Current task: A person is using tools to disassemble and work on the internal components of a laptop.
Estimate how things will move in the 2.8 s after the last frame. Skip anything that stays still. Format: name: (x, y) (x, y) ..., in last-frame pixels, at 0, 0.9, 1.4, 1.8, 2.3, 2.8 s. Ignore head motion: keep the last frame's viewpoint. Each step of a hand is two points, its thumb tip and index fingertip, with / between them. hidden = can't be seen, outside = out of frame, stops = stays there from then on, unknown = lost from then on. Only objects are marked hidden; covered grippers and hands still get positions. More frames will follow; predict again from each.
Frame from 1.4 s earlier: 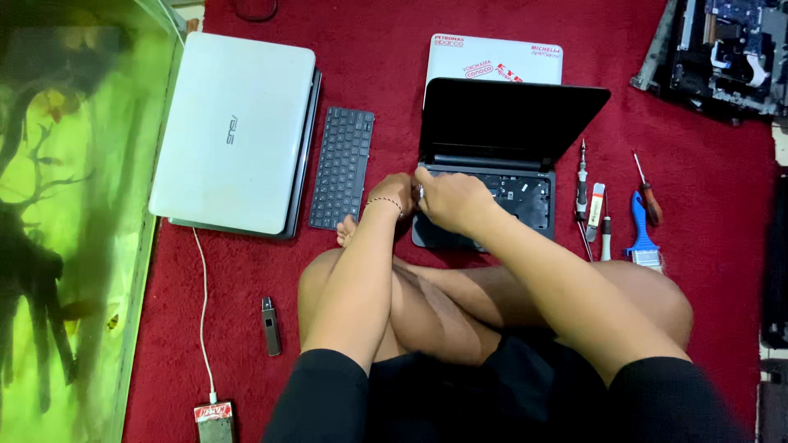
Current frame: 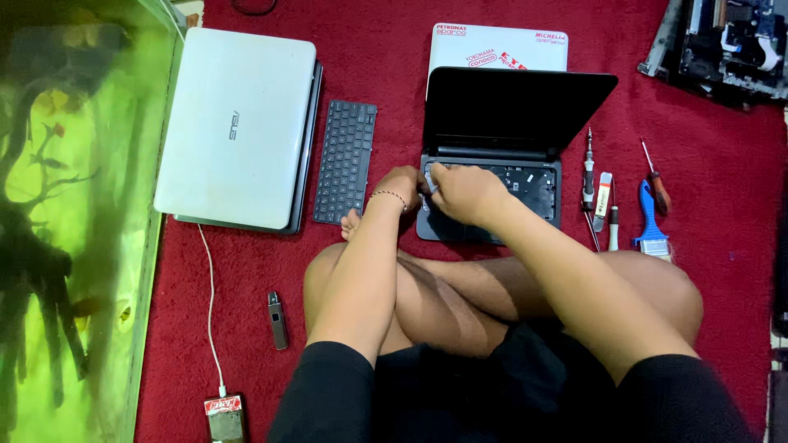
thin metal pry tool: (430, 180) (599, 167) (620, 164) (598, 166) stops
left hand: (418, 198)/(424, 195) (401, 197)/(394, 194) (396, 212)/(393, 208) (400, 213)/(395, 209) (426, 221)/(410, 215) (439, 240)/(418, 229)
right hand: (436, 193)/(439, 180) (615, 183)/(618, 174) (617, 178)/(618, 178) (596, 178)/(594, 182) (569, 180)/(578, 167) (551, 205)/(560, 193)

